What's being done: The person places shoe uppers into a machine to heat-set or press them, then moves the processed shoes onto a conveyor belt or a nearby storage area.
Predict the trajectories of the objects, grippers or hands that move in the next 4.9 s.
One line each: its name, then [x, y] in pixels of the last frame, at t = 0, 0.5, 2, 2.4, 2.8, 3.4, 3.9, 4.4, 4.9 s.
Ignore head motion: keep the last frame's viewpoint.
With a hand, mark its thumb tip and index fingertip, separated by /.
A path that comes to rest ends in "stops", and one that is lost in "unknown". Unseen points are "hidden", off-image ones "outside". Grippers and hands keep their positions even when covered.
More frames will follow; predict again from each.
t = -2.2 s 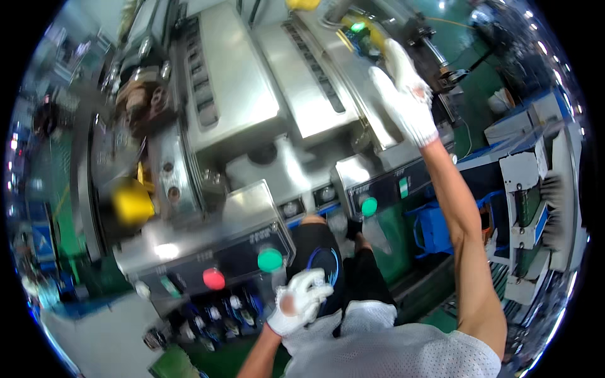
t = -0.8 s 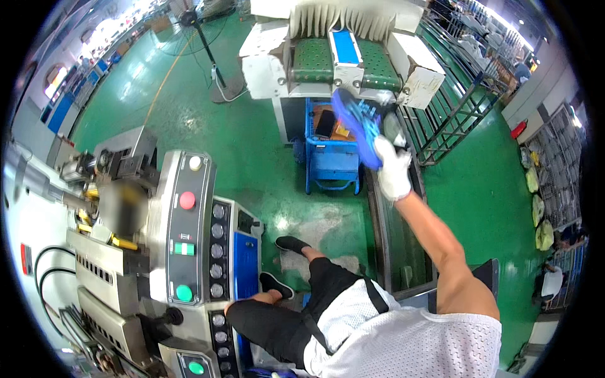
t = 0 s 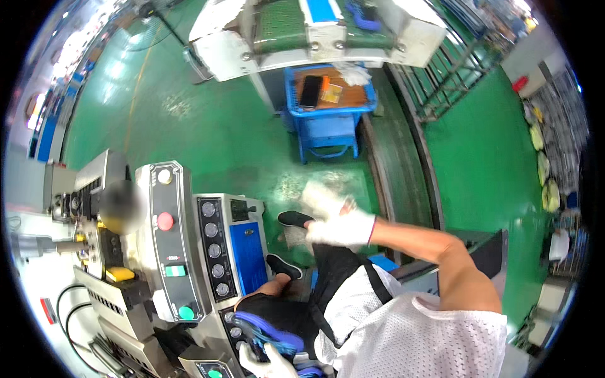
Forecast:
black and blue sneaker: [268, 336] [285, 163] hidden hidden hidden hidden hidden hidden hidden
black and blue sneaker: hidden hidden outside outside [365, 363] outside [273, 333] [234, 339] outside
black and blue sneaker: hidden hidden hidden hidden hidden outside [166, 369] outside [295, 376]
left hand: [267, 346]/[244, 345] [319, 256]/[289, 235] outside outside [376, 354]/[370, 367] outside [156, 362]/[153, 372] outside [309, 366]/[305, 374]
right hand: [313, 225]/[310, 187] [298, 200]/[309, 144] [259, 324]/[238, 323] [256, 311]/[237, 315] [292, 343]/[272, 348] outside/[294, 373] [287, 331]/[275, 323] [254, 343]/[247, 322] [218, 374]/[212, 362]

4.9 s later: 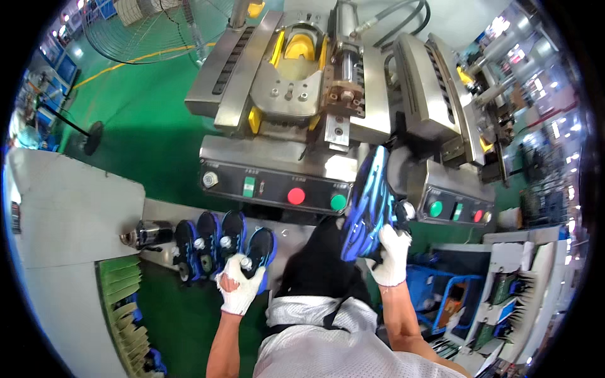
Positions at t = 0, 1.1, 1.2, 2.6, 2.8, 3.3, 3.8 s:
black and blue sneaker: [372, 203] [304, 56] [258, 64] hidden hidden hidden hidden
black and blue sneaker: [156, 362] [156, 362] [156, 362] [169, 345] [186, 318] [305, 279] [410, 275]
left hand: [262, 269]/[247, 260] [271, 268]/[259, 251] [265, 269]/[252, 252] [162, 352]/[161, 353] [178, 328]/[174, 328] [312, 293]/[318, 285] [458, 137]/[465, 123]
right hand: [385, 223]/[378, 204] [283, 56]/[301, 46] [267, 128]/[290, 83] [417, 257]/[426, 238] [381, 265]/[390, 242] [303, 290]/[302, 270] [402, 293]/[397, 280]

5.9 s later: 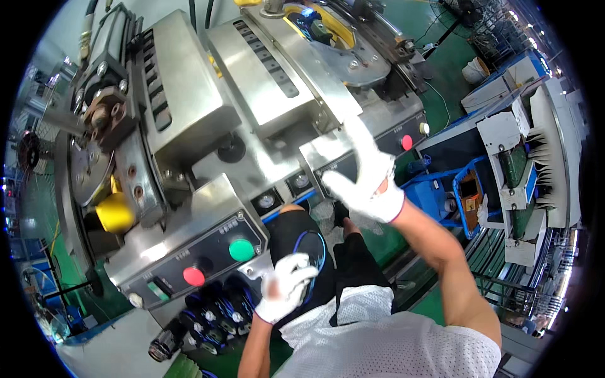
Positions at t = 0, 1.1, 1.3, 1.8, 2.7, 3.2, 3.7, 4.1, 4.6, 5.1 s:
black and blue sneaker: [308, 260] [308, 265] [309, 259] [526, 230] [531, 199] [531, 199] hidden hidden hidden hidden
black and blue sneaker: [242, 298] [236, 302] [233, 300] [238, 301] [382, 244] [512, 160] hidden hidden hidden hidden
black and blue sneaker: outside outside outside outside outside outside outside outside [221, 374] [271, 348]
left hand: [309, 281]/[316, 274] [234, 303]/[211, 299] [233, 299]/[210, 297] [228, 299]/[210, 295] [369, 260]/[364, 230] [437, 286]/[454, 265] [319, 295]/[319, 285] [242, 346]/[234, 345] [229, 374]/outside [276, 362]/[257, 354]
right hand: [324, 169]/[347, 109] [308, 277]/[322, 254] [316, 269]/[319, 262] [521, 239]/[520, 239] [385, 276]/[405, 248] [502, 176]/[511, 170] unknown

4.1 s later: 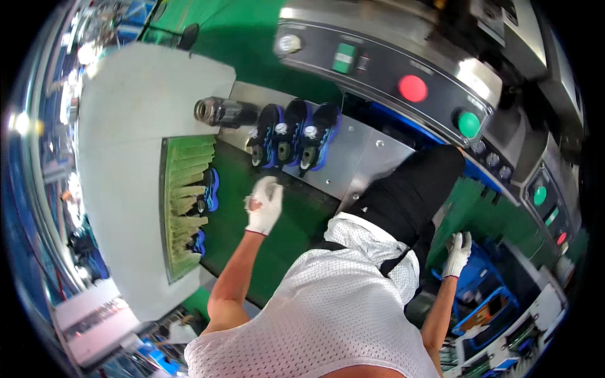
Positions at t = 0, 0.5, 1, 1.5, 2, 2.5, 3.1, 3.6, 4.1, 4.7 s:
black and blue sneaker: hidden hidden hidden outside outside [354, 8] [334, 154] [338, 153] [339, 147] [343, 161]
black and blue sneaker: [209, 190] [212, 190] [302, 218] [422, 204] [469, 233] [482, 209] outside outside hidden hidden
left hand: [278, 189]/[272, 181] [220, 198]/[207, 199] [291, 234]/[284, 210] [416, 19]/outside outside [324, 25]/outside [345, 175]/[339, 160] [347, 175]/[345, 168] [347, 172]/[347, 159] [326, 155]/[326, 143]
right hand: [461, 236]/[467, 232] [486, 222]/[494, 218] [393, 200]/[389, 185] [442, 190]/[425, 174] [473, 246]/[459, 217] [475, 256]/[470, 208] [461, 17]/outside outside [419, 108]/[450, 65] [358, 193]/[374, 151]

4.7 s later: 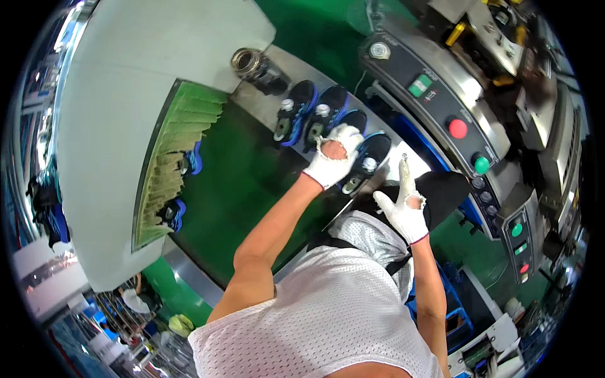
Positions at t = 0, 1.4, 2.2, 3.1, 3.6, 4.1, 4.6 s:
black and blue sneaker: hidden hidden [563, 168] [470, 231] [426, 203] [435, 206] [473, 246]
black and blue sneaker: [192, 159] [350, 219] [473, 280] [551, 255] [563, 158] [573, 175] [573, 175]
left hand: [353, 151]/[358, 139] [334, 198]/[341, 175] [567, 166]/[573, 151] [471, 234]/[481, 236] [421, 221]/[432, 225] [429, 222]/[439, 224] [465, 266]/[474, 267]
right hand: [378, 195]/[404, 160] [391, 210]/[367, 199] [472, 303]/[469, 271] [540, 260]/[543, 260] [558, 154]/[560, 161] [497, 206]/[525, 204] [421, 273]/[462, 276]

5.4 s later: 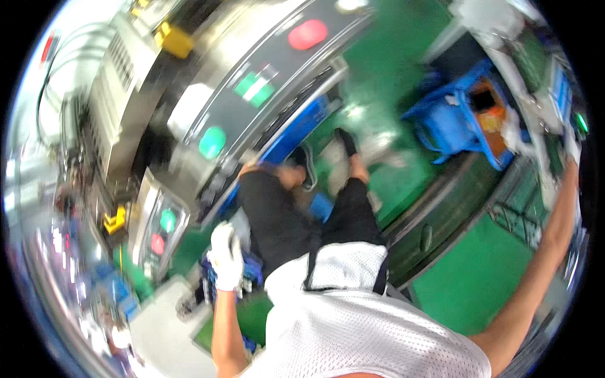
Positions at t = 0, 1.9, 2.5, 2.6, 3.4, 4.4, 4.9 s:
black and blue sneaker: hidden hidden hidden hidden hidden [91, 187] [116, 175]
black and blue sneaker: hidden hidden [292, 362] [292, 362] [313, 348] [186, 292] [258, 243]
left hand: [235, 239]/[231, 228] [303, 232]/[293, 214] [253, 292]/[248, 289] [260, 313]/[258, 313] [314, 357]/[318, 359] [144, 250]/[127, 239] [114, 156]/[102, 161]
right hand: [556, 136]/[562, 146] [526, 67]/[534, 66] [252, 251]/[234, 234] [238, 282]/[216, 273] [239, 295]/[221, 290] [228, 284]/[222, 259] [301, 263]/[291, 225]

